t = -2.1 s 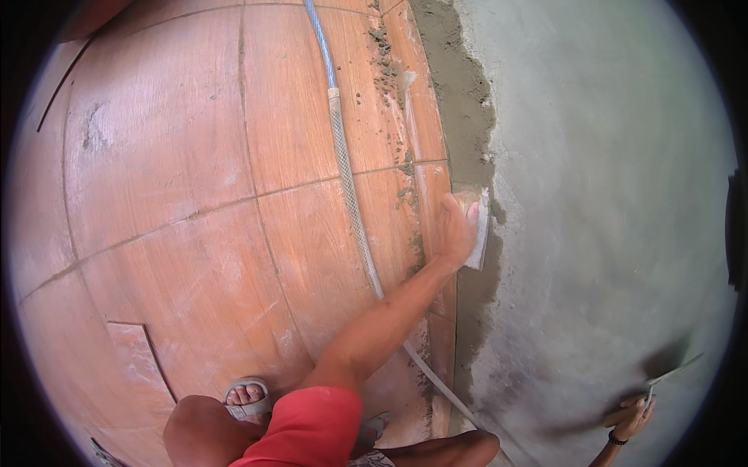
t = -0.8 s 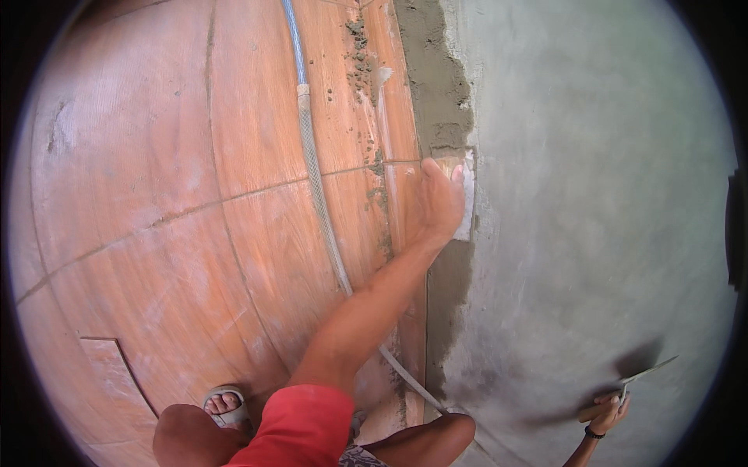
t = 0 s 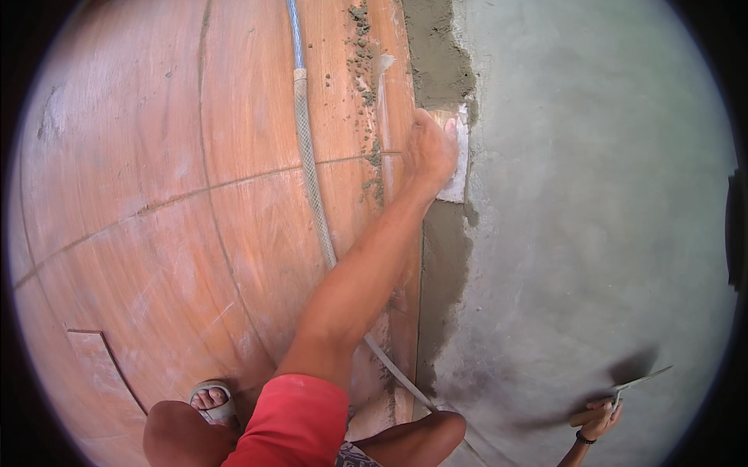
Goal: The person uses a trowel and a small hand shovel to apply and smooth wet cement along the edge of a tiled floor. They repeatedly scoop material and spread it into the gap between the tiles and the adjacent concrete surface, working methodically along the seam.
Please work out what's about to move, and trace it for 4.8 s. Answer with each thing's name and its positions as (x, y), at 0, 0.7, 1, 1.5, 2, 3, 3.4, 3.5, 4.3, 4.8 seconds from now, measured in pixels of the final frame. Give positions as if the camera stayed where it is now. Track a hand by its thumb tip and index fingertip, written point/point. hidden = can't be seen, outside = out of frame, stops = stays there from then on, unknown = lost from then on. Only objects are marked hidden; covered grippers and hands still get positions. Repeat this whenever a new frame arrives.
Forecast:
rectangular finishing trowel: (449, 152) (457, 181) (439, 238) (425, 144) (452, 177) (455, 151) (453, 154) (437, 196) (429, 247) (463, 224)
left hand: (454, 130)/(428, 131) (460, 155)/(435, 154) (441, 217)/(420, 214) (429, 124)/(406, 129) (456, 154)/(435, 155) (469, 164)/(469, 135) (459, 161)/(451, 136) (447, 193)/(436, 172) (430, 223)/(411, 219) (466, 197)/(443, 192)

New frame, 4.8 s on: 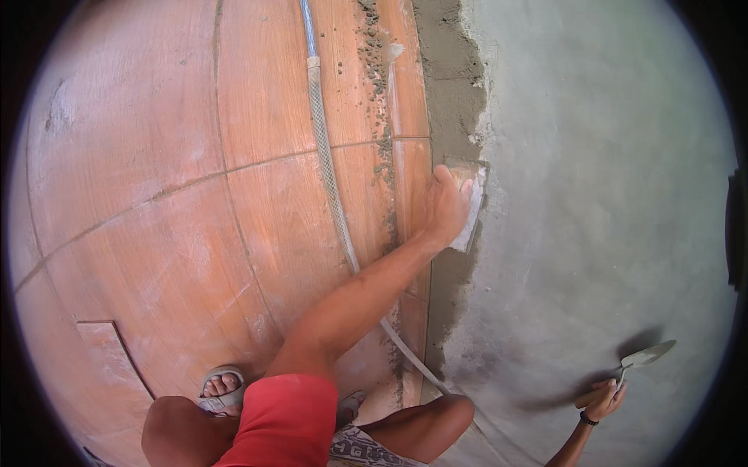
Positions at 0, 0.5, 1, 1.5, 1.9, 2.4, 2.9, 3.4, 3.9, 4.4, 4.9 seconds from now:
rectangular finishing trowel: (464, 203) (433, 157) (419, 320) (395, 322) (402, 331) (397, 298) (337, 206) (387, 218) (315, 261) (293, 265) (247, 310)
pointed trowel with wooden handle: (633, 360) (635, 360) (635, 350) (631, 337) (633, 344) (629, 358) (404, 354) (395, 324) (387, 351) (381, 375) (371, 323)
blue and white braided hose: (324, 149) (324, 149) (324, 149) (324, 149) (324, 149) (324, 149) (324, 149) (324, 149) (324, 149) (298, 147) (242, 162)
left hand: (467, 178)/(444, 173) (439, 134)/(417, 132) (422, 303)/(411, 298) (397, 297)/(396, 298) (398, 307)/(406, 309) (385, 269)/(401, 272) (320, 171)/(343, 170) (461, 163)/(388, 153) (364, 266)/(340, 229) (326, 282)/(323, 252) (281, 323)/(282, 287)
right hand: (615, 381)/(609, 383) (616, 381)/(610, 383) (613, 374)/(606, 378) (611, 365)/(605, 367) (613, 369)/(608, 370) (611, 377)/(605, 379) (401, 390)/(403, 386) (390, 358)/(396, 346) (381, 395)/(375, 392) (378, 405)/(379, 398) (372, 356)/(373, 343)

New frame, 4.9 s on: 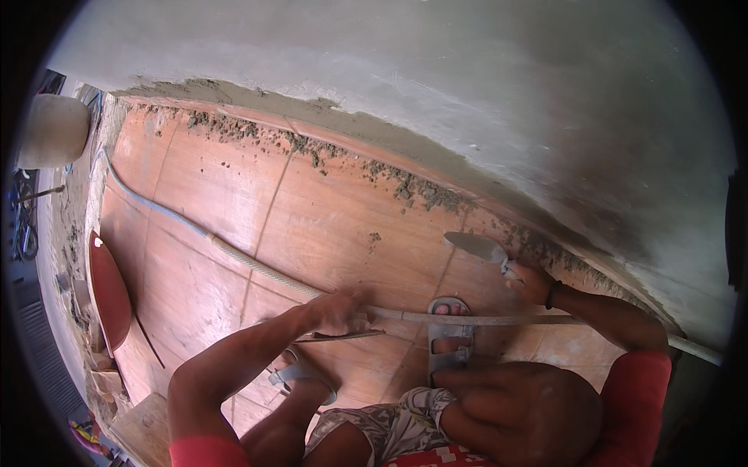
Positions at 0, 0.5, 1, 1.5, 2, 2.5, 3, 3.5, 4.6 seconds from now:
rectangular finishing trowel: (337, 334) (333, 336) (336, 329) (333, 333) (339, 331) (343, 331) (343, 332) (353, 334) (366, 184)
pointed trowel with wooden handle: (485, 249) (470, 230) (445, 209) (436, 242) (420, 198) (432, 200) (470, 166) (425, 149) (512, 254)
left hand: (367, 326)/(363, 294) (362, 330)/(359, 297) (366, 323)/(369, 286) (366, 323)/(365, 288) (367, 322)/(366, 290) (366, 323)/(370, 288) (364, 323)/(364, 293) (373, 325)/(362, 309) (341, 163)/(333, 174)
right hand: (508, 282)/(505, 266) (491, 260)/(487, 245) (464, 246)/(465, 228) (461, 271)/(462, 253) (438, 238)/(440, 219) (450, 246)/(450, 224) (491, 225)/(483, 205) (446, 203)/(443, 186) (518, 301)/(513, 283)

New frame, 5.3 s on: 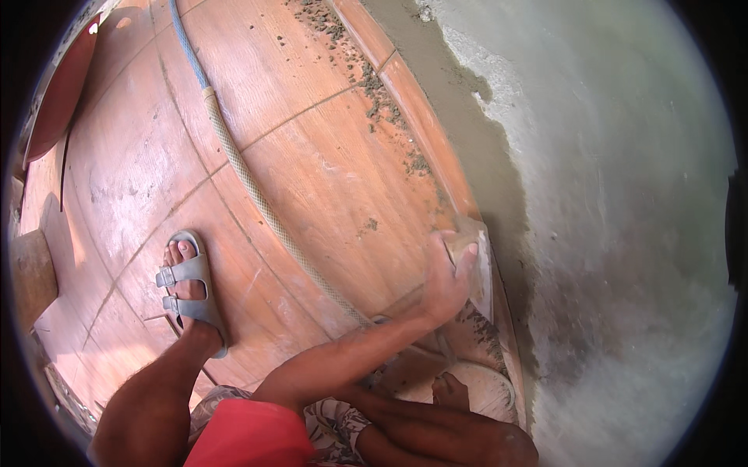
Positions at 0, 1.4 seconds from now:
rectangular finishing trowel: (472, 264) (435, 174)
left hand: (470, 243)/(452, 231) (412, 132)/(426, 133)

